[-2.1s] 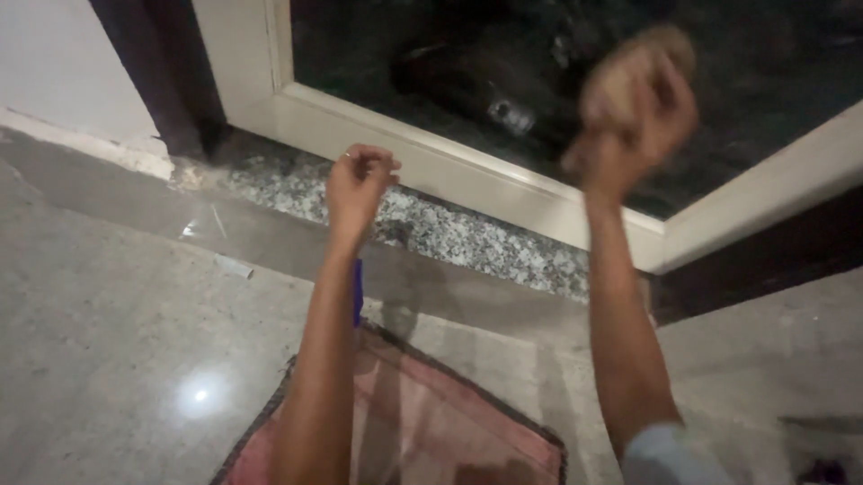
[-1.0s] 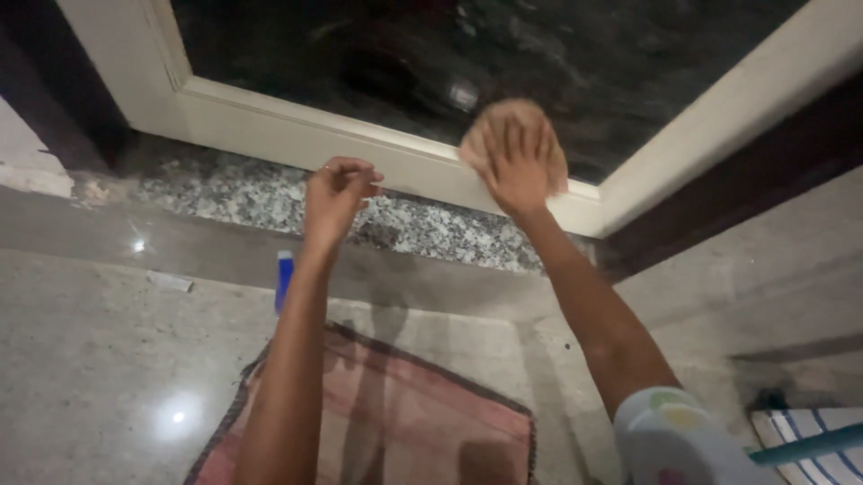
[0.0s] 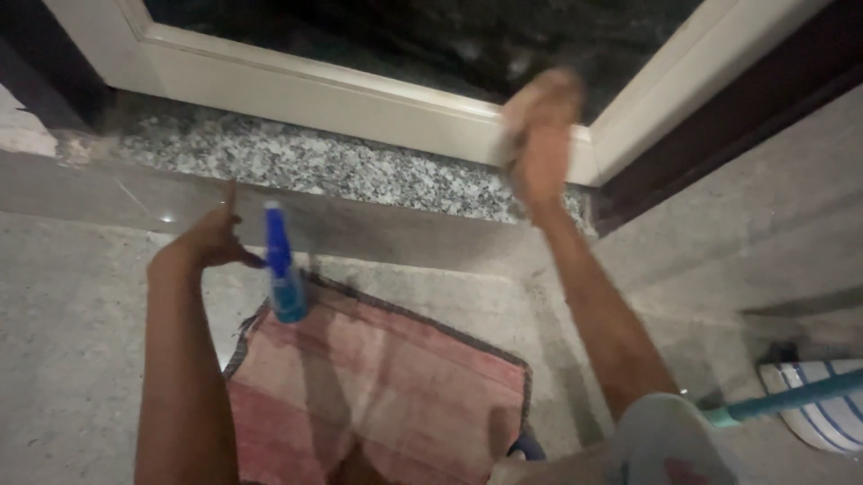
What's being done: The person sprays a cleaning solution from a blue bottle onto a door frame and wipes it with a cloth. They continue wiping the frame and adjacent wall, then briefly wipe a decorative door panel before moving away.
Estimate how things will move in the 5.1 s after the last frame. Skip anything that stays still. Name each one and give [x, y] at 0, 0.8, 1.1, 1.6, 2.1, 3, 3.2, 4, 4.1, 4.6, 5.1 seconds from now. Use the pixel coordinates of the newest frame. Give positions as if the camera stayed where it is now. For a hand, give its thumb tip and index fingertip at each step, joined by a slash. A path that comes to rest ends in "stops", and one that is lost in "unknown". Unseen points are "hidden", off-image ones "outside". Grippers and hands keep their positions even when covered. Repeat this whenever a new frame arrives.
tan cleaning cloth: [539, 119] [590, 143] [656, 93] [580, 155] [615, 159] [544, 165] [426, 152] [464, 161] [433, 156] [576, 170] [325, 120]
blue spray bottle: [283, 269] [325, 235] [331, 238] [318, 240] [309, 245] [308, 242] [310, 242] [303, 249] [302, 250] [263, 254] [216, 270]
left hand: [261, 268]/[234, 178] [350, 218]/[332, 204] [335, 203]/[307, 199] [316, 203]/[266, 163] [309, 211]/[248, 179] [320, 215]/[295, 187] [315, 217]/[305, 197] [317, 221]/[298, 200] [317, 222]/[296, 201] [274, 220]/[245, 205] [224, 227]/[205, 222]
right hand: [526, 119]/[551, 85] [550, 153]/[608, 124] [608, 106]/[680, 78] [547, 170]/[601, 137] [583, 152]/[633, 143] [537, 136]/[583, 162] [403, 150]/[454, 131] [464, 133]/[451, 144] [443, 135]/[428, 145] [580, 132]/[603, 158] [286, 155]/[293, 110]

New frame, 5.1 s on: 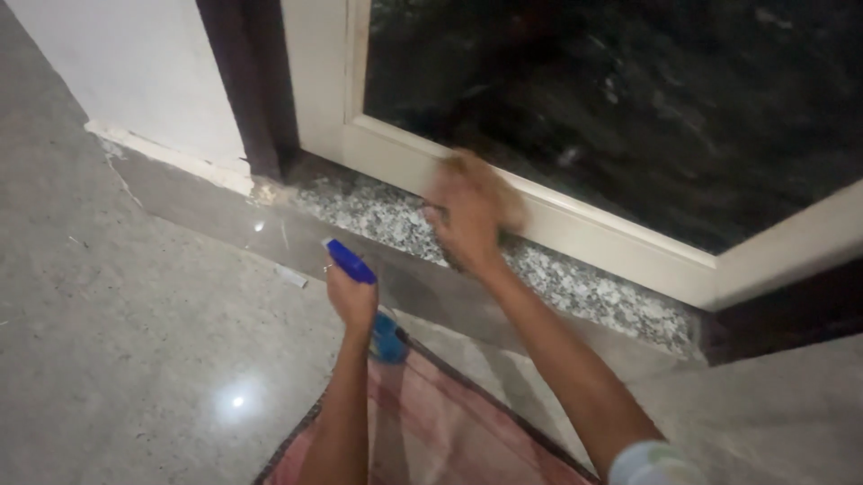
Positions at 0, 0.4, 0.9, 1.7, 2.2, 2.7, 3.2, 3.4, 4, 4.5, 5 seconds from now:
tan cleaning cloth: [475, 193] [428, 160] [458, 176] [521, 228] [456, 203] [592, 260] [572, 248] [620, 267] [584, 253] [616, 269] [624, 267]
blue spray bottle: [368, 299] [367, 289] [356, 282] [362, 290] [382, 291] [393, 293] [399, 298] [412, 292] [410, 294] [418, 297] [409, 293]
left hand: [363, 261]/[348, 253] [365, 253]/[342, 239] [367, 254]/[342, 239] [367, 257]/[350, 244] [401, 268]/[378, 244] [410, 279]/[390, 245] [418, 280]/[403, 256] [432, 276]/[412, 248] [432, 278]/[416, 250] [435, 282]/[418, 251] [428, 277]/[411, 248]
right hand: [434, 214]/[451, 179] [426, 188]/[410, 155] [450, 214]/[444, 170] [512, 263]/[518, 224] [455, 239]/[457, 188] [580, 279]/[589, 241] [575, 266]/[576, 228] [617, 279]/[628, 238] [594, 271]/[589, 238] [621, 288]/[623, 258] [630, 288]/[633, 256]

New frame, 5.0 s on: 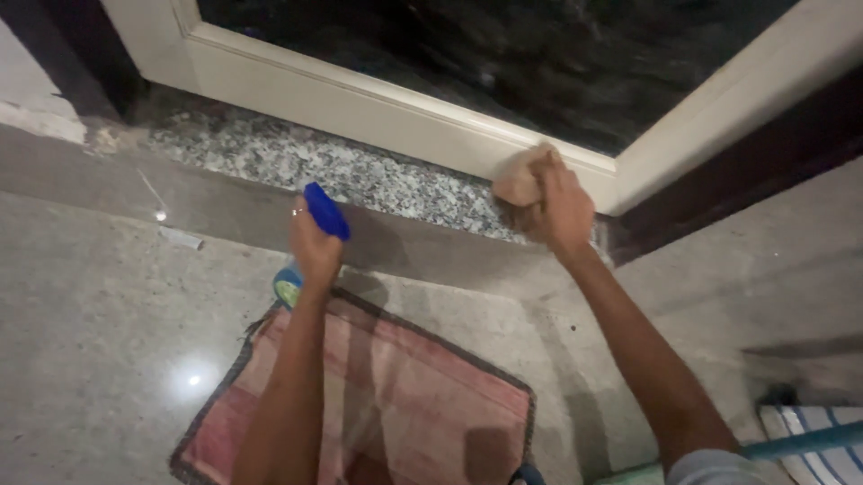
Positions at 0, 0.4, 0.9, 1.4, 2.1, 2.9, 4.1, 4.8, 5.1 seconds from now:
tan cleaning cloth: [526, 181] [492, 178] [557, 188] [513, 179] [499, 173] [533, 183] [586, 188] [589, 189] [522, 173]
blue spray bottle: [313, 244] [328, 247] [407, 250] [417, 260] [420, 259] [421, 258] [424, 253] stops
left hand: [330, 223]/[304, 194] [354, 227]/[327, 191] [422, 230]/[397, 198] [432, 246]/[409, 211] [423, 243]/[411, 209] [426, 240]/[412, 209] [432, 234]/[417, 202] stops
right hand: [534, 202]/[533, 167] [497, 196]/[497, 156] [568, 197]/[573, 155] [528, 200]/[527, 158] [521, 194]/[513, 152] [544, 204]/[544, 160] [584, 211]/[582, 178] [578, 213]/[583, 181] [519, 189]/[511, 169]

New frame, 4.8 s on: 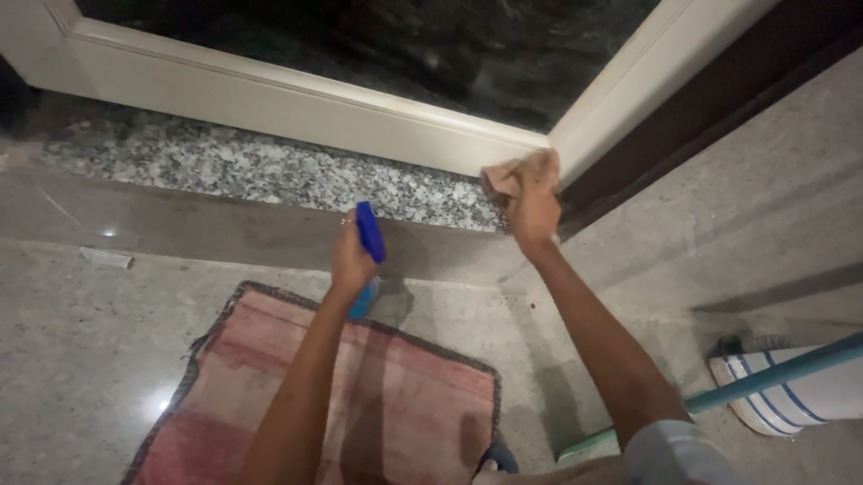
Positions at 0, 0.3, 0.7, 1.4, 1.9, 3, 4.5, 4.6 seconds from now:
tan cleaning cloth: [520, 175] [452, 167] [514, 182] [492, 172] [486, 168] [451, 177] [406, 164] [356, 166]
blue spray bottle: [367, 260] [362, 258] [368, 259] [368, 258] [363, 261] [256, 263] [235, 273] [237, 275]
left hand: [378, 241]/[352, 208] [373, 239]/[348, 207] [362, 243]/[350, 211] [368, 242]/[351, 210] [378, 246]/[346, 211] [270, 235]/[228, 207] [256, 248]/[221, 219] [258, 247]/[228, 221]
right hand: [514, 200]/[514, 168] [452, 184]/[440, 164] [509, 204]/[517, 162] [488, 195]/[495, 150] [484, 192]/[477, 166] [456, 199]/[453, 163] [365, 164]/[359, 129] [358, 178]/[338, 136]

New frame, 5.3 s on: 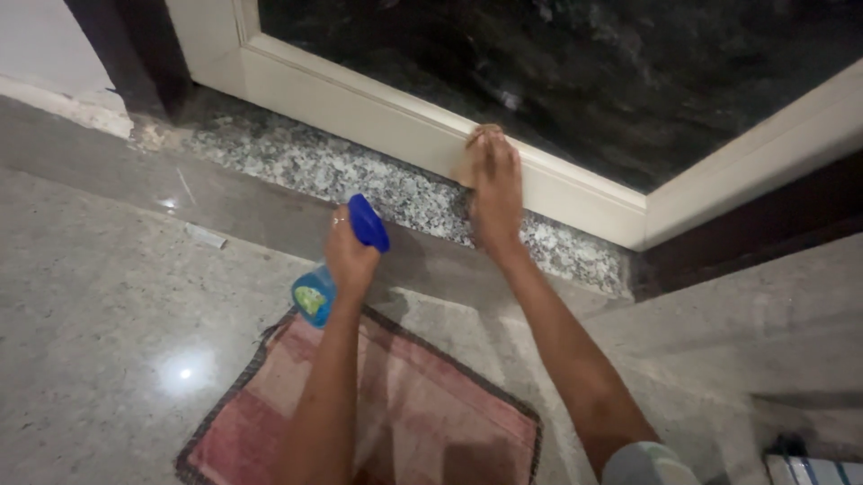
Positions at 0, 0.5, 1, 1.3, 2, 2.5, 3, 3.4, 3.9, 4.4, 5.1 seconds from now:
tan cleaning cloth: [480, 162] [484, 163] [532, 194] [535, 209] [485, 219] [491, 215] [491, 211] [638, 170] [453, 148] [542, 178] [592, 198]
blue spray bottle: [345, 260] [349, 259] [347, 260] [346, 264] [438, 285] [451, 282] [455, 278] [404, 276] [356, 278] [352, 263] [351, 266]
left hand: [372, 234]/[353, 209] [376, 237]/[347, 205] [373, 235]/[349, 205] [371, 242]/[351, 213] [475, 252]/[455, 245] [487, 254]/[475, 219] [490, 249]/[467, 244] [433, 245]/[417, 231] [379, 242]/[359, 236] [376, 238]/[355, 231] [378, 233]/[356, 225]
right hand: [489, 184]/[489, 138] [500, 193]/[489, 138] [542, 217]/[546, 168] [568, 192]/[555, 180] [508, 207]/[478, 200] [525, 201]/[497, 188] [523, 202]/[501, 190] [622, 171]/[642, 157] [432, 188]/[426, 147] [501, 210]/[495, 171] [569, 219]/[552, 192]

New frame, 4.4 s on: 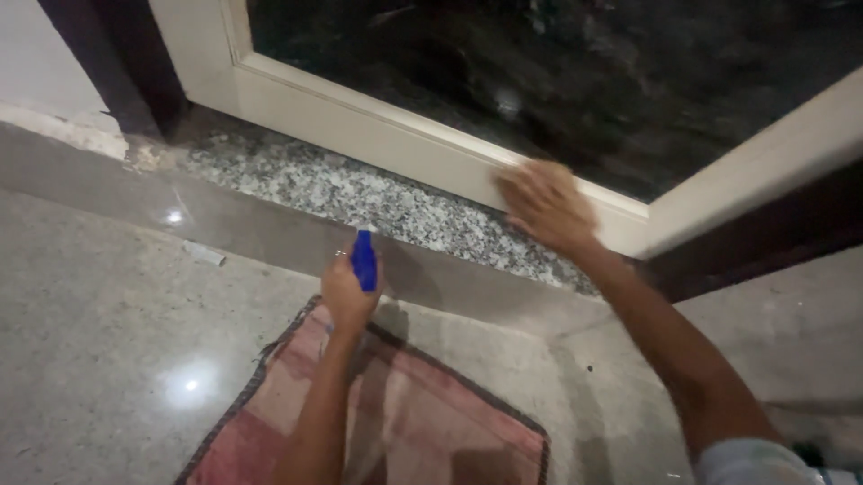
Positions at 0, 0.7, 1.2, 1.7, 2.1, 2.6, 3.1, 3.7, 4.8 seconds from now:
tan cleaning cloth: [546, 191] [597, 210] [476, 190] [462, 182] [492, 205] [393, 161] [491, 205] [505, 216] [447, 195]
blue spray bottle: [356, 280] [355, 283] [353, 284] [348, 287] [344, 286] [343, 287] [344, 289] [349, 295] [349, 296]
right hand: [505, 223]/[499, 184] [574, 231]/[556, 204] [489, 206]/[466, 157] [477, 211]/[456, 159] [507, 231]/[484, 170] [427, 195]/[394, 136] [517, 226]/[485, 170] [507, 251]/[499, 181] [472, 228]/[448, 160]

